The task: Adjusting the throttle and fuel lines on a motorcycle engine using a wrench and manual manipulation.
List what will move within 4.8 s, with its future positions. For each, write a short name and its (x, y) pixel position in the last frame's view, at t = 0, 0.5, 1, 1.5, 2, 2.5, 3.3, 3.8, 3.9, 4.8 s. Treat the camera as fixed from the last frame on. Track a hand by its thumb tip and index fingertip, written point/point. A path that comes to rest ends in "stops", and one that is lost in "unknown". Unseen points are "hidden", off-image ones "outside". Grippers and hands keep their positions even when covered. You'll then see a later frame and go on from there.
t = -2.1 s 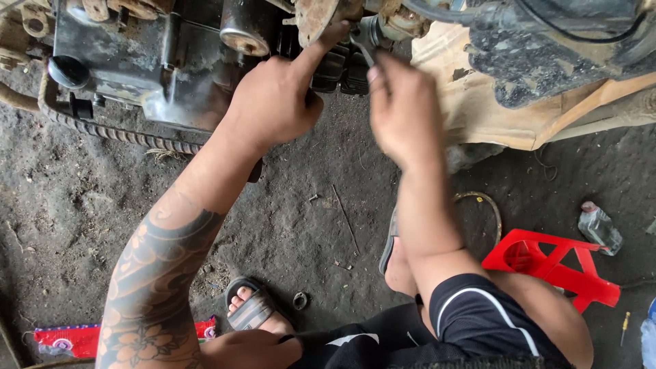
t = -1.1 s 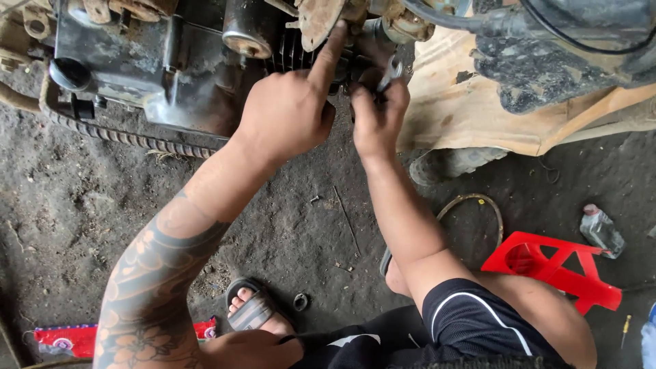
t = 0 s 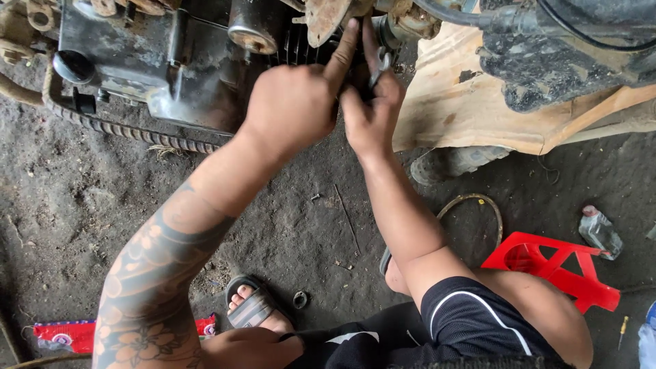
silver combination wrench: (375, 78) (376, 75) (381, 73) (380, 56) (377, 47) (376, 46) (377, 62) (366, 83) (352, 84) (380, 60)
left hand: (330, 90)/(352, 25) (332, 84)/(350, 28) (324, 96)/(354, 25) (326, 84)/(333, 21) (323, 89)/(350, 20) (326, 84)/(353, 21) (322, 83)/(345, 15) (326, 86)/(349, 19) (320, 94)/(341, 18) (318, 87)/(348, 21)
right hand: (348, 82)/(368, 26) (348, 82)/(359, 27) (353, 81)/(365, 28) (387, 70)/(385, 41) (387, 58)/(381, 30) (385, 50)/(380, 27) (379, 71)/(383, 55) (361, 91)/(359, 65) (339, 104)/(329, 98) (387, 64)/(383, 42)

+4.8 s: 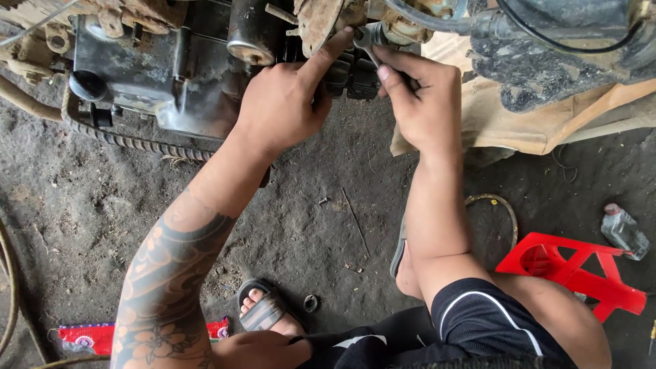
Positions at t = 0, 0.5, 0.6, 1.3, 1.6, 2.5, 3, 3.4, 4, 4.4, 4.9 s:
silver combination wrench: (377, 64) (335, 106) (354, 103) (384, 77) (381, 75) (382, 76) (384, 79) (398, 146) (421, 213) (437, 239) (430, 239)
small steel bolt: hidden hidden hidden hidden hidden hidden hidden (371, 160) (386, 241) (396, 270) (395, 253)
left hand: (317, 92)/(344, 27) (323, 93)/(339, 28) (317, 91)/(341, 28) (323, 93)/(339, 29) (328, 93)/(342, 31) (324, 102)/(346, 25) (327, 121)/(367, 67) (350, 182)/(356, 155) (376, 266)/(385, 245) (382, 290)/(392, 273) (375, 278)/(377, 255)
right hand: (384, 67)/(380, 46) (328, 122)/(354, 76) (345, 117)/(358, 79) (354, 88)/(364, 30) (352, 88)/(363, 35) (347, 88)/(368, 30) (368, 87)/(361, 57) (380, 169)/(372, 151) (401, 231)/(397, 214) (405, 264)/(403, 241) (394, 256)/(389, 237)

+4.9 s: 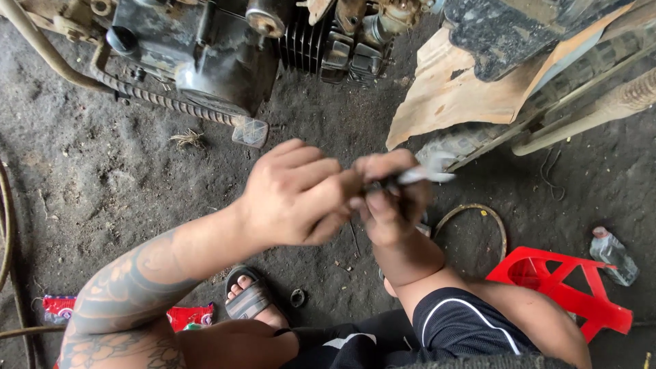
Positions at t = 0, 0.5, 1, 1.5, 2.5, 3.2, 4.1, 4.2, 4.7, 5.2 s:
silver combination wrench: (408, 177) (393, 156) (406, 105) (410, 64) (362, 38) (380, 46) (370, 58) (358, 67) (403, 81) (361, 83)
small steel bolt: (376, 186) (380, 135) (383, 98) hidden hidden hidden hidden hidden hidden hidden
left hand: (356, 199)/(360, 185) (343, 136)/(338, 154) (314, 65)/(340, 30) (337, 84)/(330, 62) (319, 97)/(341, 35) (318, 79)/(332, 20) (309, 69)/(342, 18) (307, 75)/(334, 18) (309, 70)/(327, 24) (316, 74)/(343, 21)
right hand: (376, 191)/(372, 178) (352, 146)/(362, 143) (386, 98)/(386, 95) (378, 38)/(393, 36) (349, 27)/(358, 21) (363, 52)/(361, 27) (373, 58)/(358, 64) (361, 62)/(348, 61) (428, 82)/(421, 74) (354, 57)/(353, 75)

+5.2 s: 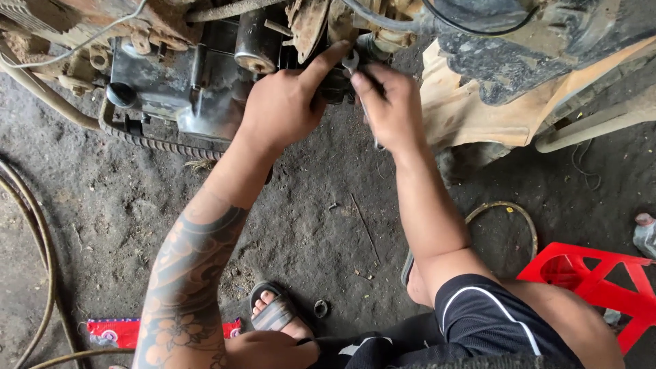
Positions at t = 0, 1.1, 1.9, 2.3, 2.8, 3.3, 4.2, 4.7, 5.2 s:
silver combination wrench: (364, 105) (376, 101) (361, 96) (367, 81) (365, 83) (368, 79) stops
left hand: (317, 97)/(339, 42) (316, 94)/(341, 40) (314, 102)/(338, 38) (314, 108)/(335, 47) (318, 121)/(337, 48) (324, 124)/(336, 48) (328, 104)/(334, 46) (330, 98)/(335, 46) (334, 102)/(339, 46)
right hand: (354, 79)/(355, 96) (358, 64)/(354, 74) (351, 70)/(347, 88) (345, 77)/(358, 46) (346, 83)/(349, 53) (345, 83)/(353, 51) (345, 81)/(358, 44) (344, 82)/(351, 51) (344, 84)/(351, 53)

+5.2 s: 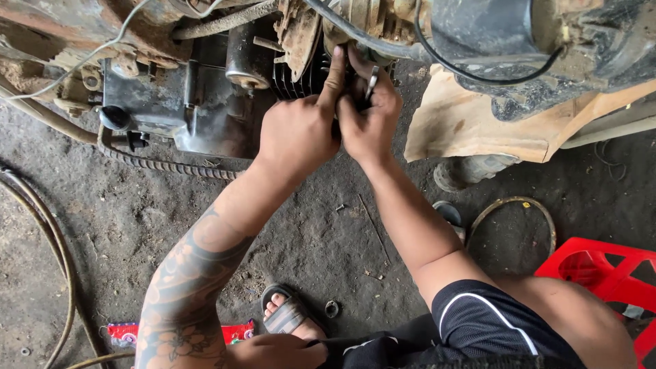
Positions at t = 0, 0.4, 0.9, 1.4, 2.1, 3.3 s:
silver combination wrench: (370, 86) (361, 86) (367, 86) (369, 85) (361, 64) (368, 90)
left hand: (334, 110)/(336, 53) (332, 104)/(336, 50) (331, 101)/(331, 55) (335, 102)/(331, 54) (323, 102)/(339, 43) (322, 109)/(333, 44)
right hand: (344, 92)/(349, 60) (345, 86)/(353, 49) (344, 91)/(350, 57) (346, 92)/(347, 57) (362, 74)/(367, 52) (366, 92)/(362, 58)

